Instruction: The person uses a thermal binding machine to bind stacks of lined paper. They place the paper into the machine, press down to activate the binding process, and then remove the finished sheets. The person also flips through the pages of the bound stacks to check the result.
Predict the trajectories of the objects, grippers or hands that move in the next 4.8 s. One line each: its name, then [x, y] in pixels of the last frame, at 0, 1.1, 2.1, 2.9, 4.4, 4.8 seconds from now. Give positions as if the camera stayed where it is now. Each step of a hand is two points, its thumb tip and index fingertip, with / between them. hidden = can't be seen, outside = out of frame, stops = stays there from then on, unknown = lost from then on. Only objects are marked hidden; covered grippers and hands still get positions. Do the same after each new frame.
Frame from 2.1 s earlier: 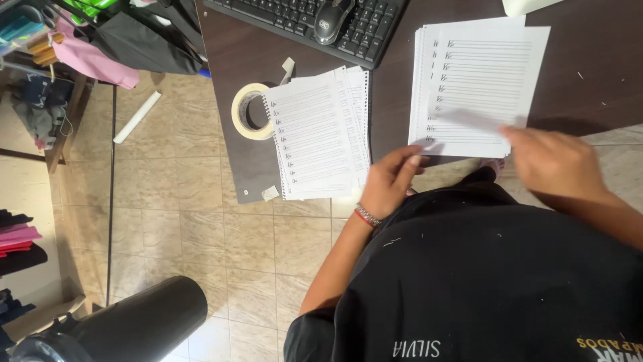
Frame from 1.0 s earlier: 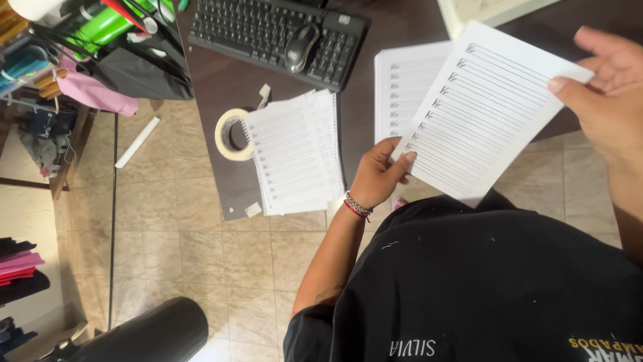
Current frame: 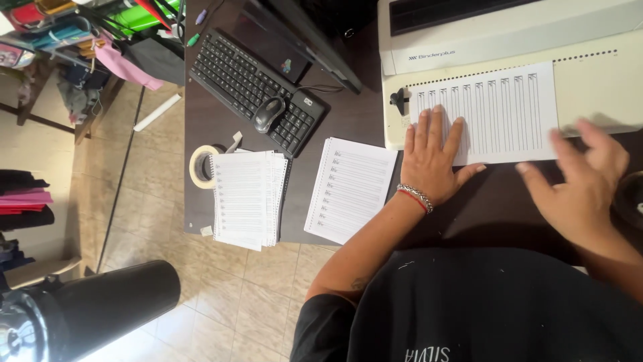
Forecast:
lined handwriting practice sheet: [484, 114] [477, 115] [477, 111] [476, 103] [477, 95] [477, 94]
left hand: [483, 169]/[458, 118] [444, 149]/[449, 117] [452, 159]/[453, 114] [479, 161]/[449, 104] [480, 146]/[451, 92] [488, 147]/[451, 87]
right hand: [521, 167]/[551, 134] [524, 144]/[523, 134] [526, 149]/[522, 132] [523, 141]/[522, 122] [487, 146]/[524, 108] [486, 141]/[524, 104]

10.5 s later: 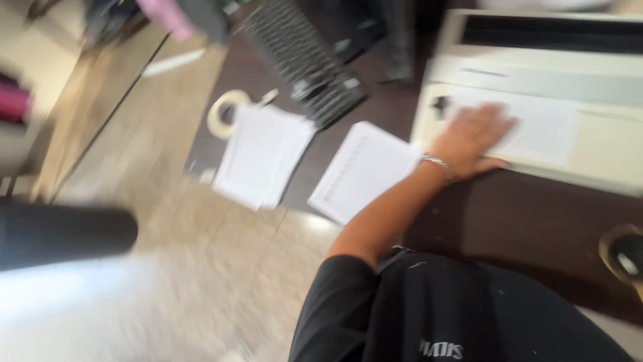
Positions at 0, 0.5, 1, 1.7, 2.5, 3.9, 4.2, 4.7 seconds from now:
lined handwriting practice sheet: [514, 127] [483, 145] [290, 144] [245, 148] stops
bunch of printed worksheets: [364, 173] [364, 173] [364, 173] [364, 173] [369, 190] [355, 177] [322, 147] [348, 179]
left hand: [509, 170]/[513, 120] [481, 178]/[503, 168] [258, 156]/[252, 141] [247, 157]/[239, 139] [319, 212]/[338, 200] [306, 197]/[324, 186] [287, 174]/[294, 146] [327, 220]/[325, 218]

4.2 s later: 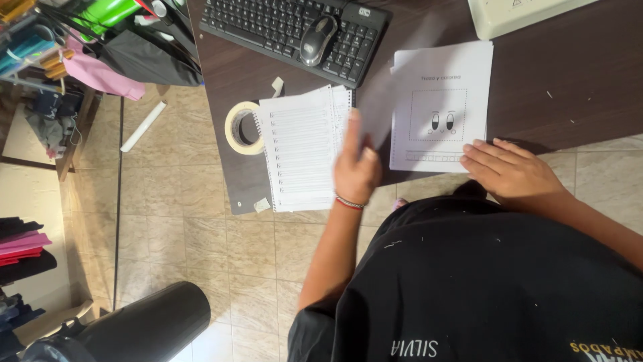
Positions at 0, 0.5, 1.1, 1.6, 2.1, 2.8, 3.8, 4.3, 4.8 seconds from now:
bunch of printed worksheets: [380, 101] [427, 119] [412, 99] [426, 116] [352, 98] [420, 124] [391, 102] [422, 121] [396, 102]
left hand: [370, 148]/[354, 115] [439, 173]/[433, 173] [384, 166]/[382, 148] [417, 171]/[428, 162] [345, 162]/[345, 150] [426, 176]/[434, 168] [374, 161]/[365, 169] [443, 186]/[437, 165] [391, 161]/[389, 152]
right hand: [482, 179]/[463, 161] [476, 166]/[467, 167] [491, 148]/[489, 137] [460, 163]/[475, 143] [475, 181]/[457, 163] [458, 172]/[455, 174] [466, 173]/[458, 151] [472, 176]/[459, 168] [481, 179]/[458, 163]

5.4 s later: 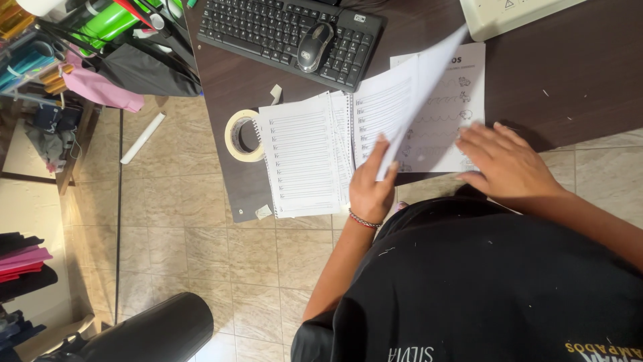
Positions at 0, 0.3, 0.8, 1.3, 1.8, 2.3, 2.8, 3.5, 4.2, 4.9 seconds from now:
bunch of printed worksheets: [398, 109] [401, 111] [417, 112] [418, 120] [395, 108] [421, 123] [392, 108] [423, 126] [397, 105] [423, 123]
left hand: [390, 161]/[396, 159] [388, 167]/[387, 140] [411, 168]/[408, 147] [429, 175]/[427, 153] [382, 161]/[393, 158] [431, 170]/[435, 158] [390, 153]/[390, 140] [433, 178]/[443, 166] [383, 161]/[389, 145] [444, 175]/[437, 154]
right hand: [456, 177]/[454, 141] [480, 170]/[459, 162] [461, 170]/[473, 139] [479, 168]/[461, 164] [459, 182]/[451, 151] [460, 167]/[447, 169] [474, 174]/[454, 162] [482, 162]/[472, 168] [459, 176]/[454, 146] [460, 170]/[468, 167]

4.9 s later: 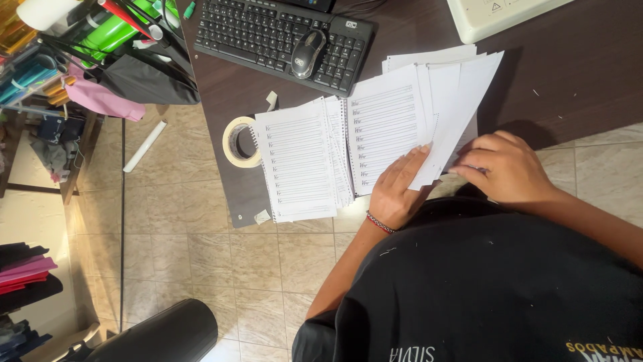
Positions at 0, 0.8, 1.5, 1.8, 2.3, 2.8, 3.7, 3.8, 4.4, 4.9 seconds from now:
bunch of printed worksheets: [416, 125] [412, 122] [379, 102] [383, 111] [413, 127] [405, 122] [384, 97] [381, 105] [357, 125] [349, 118]
left hand: [438, 175]/[429, 156] [431, 175]/[425, 154] [364, 168]/[368, 149] [379, 165]/[370, 141] [427, 174]/[425, 170] [405, 166]/[419, 159] [344, 170]/[339, 168] [350, 170]/[328, 171] [351, 182]/[346, 179] [352, 172]/[348, 173]
right hand: [454, 170]/[462, 167] [466, 164]/[453, 164] [445, 182]/[446, 130] [464, 174]/[451, 155] [462, 167]/[446, 162] [431, 170]/[424, 162] [429, 90]/[396, 18] [423, 91]/[408, 75] [375, 89]/[368, 79] [357, 96]/[333, 54]

